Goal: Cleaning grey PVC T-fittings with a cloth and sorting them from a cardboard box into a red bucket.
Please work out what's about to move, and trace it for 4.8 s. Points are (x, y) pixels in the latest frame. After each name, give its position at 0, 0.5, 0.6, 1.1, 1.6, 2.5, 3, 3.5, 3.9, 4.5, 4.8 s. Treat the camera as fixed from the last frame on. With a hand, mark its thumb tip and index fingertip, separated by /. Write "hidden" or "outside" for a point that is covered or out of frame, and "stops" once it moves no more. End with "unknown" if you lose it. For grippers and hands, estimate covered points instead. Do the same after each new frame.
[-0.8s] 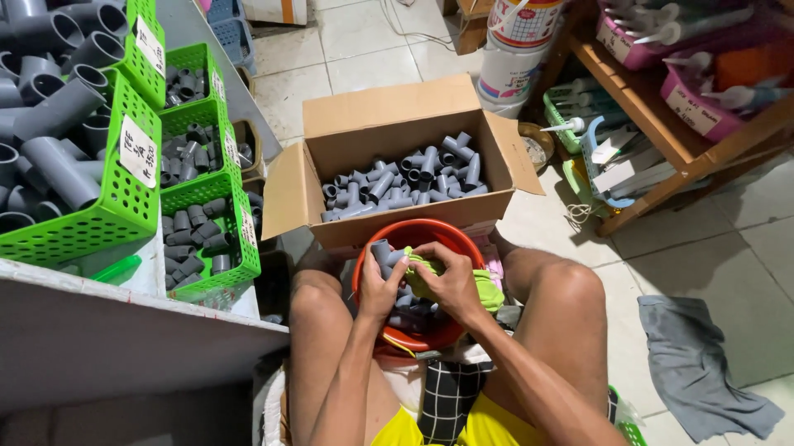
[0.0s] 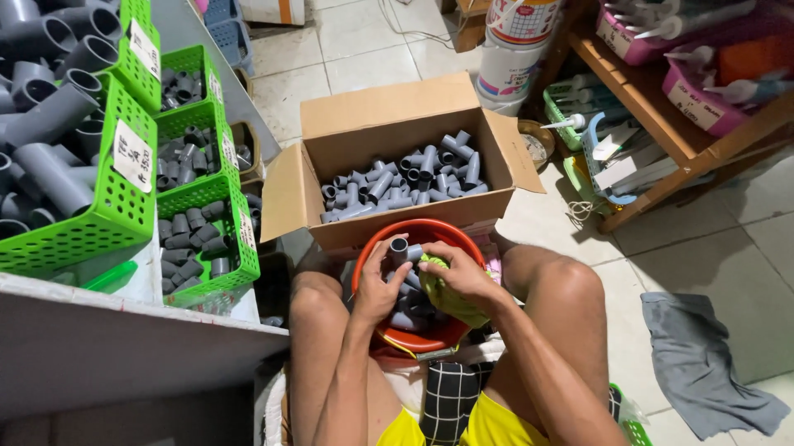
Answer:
left hand: (411, 262)/(407, 233) (392, 249)/(402, 229) (406, 258)/(411, 230) (407, 254)/(402, 232) (412, 262)/(405, 229) (392, 248)/(396, 230) (400, 246)/(410, 236) (405, 261)/(397, 229) (397, 253)/(409, 248) (405, 266)/(396, 233) (406, 257)/(400, 243)

